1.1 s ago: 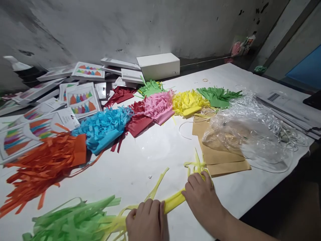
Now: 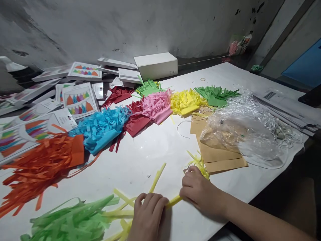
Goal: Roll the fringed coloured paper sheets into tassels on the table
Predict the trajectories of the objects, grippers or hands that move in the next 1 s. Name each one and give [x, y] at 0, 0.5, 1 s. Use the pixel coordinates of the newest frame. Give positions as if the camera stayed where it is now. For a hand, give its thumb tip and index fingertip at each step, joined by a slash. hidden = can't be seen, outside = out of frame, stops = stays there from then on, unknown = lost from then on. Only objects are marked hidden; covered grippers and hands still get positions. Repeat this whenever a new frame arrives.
left hand: [159, 205]/[169, 203] [164, 205]/[169, 207] [161, 203]/[163, 207]
right hand: [182, 191]/[185, 198] [180, 201]/[185, 202] [184, 191]/[183, 196]

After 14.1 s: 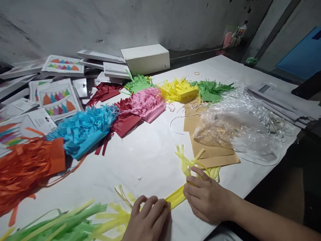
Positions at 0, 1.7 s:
left hand: [167, 213]/[172, 207] [159, 205]/[169, 203]
right hand: [188, 198]/[188, 200] [187, 191]/[188, 197]

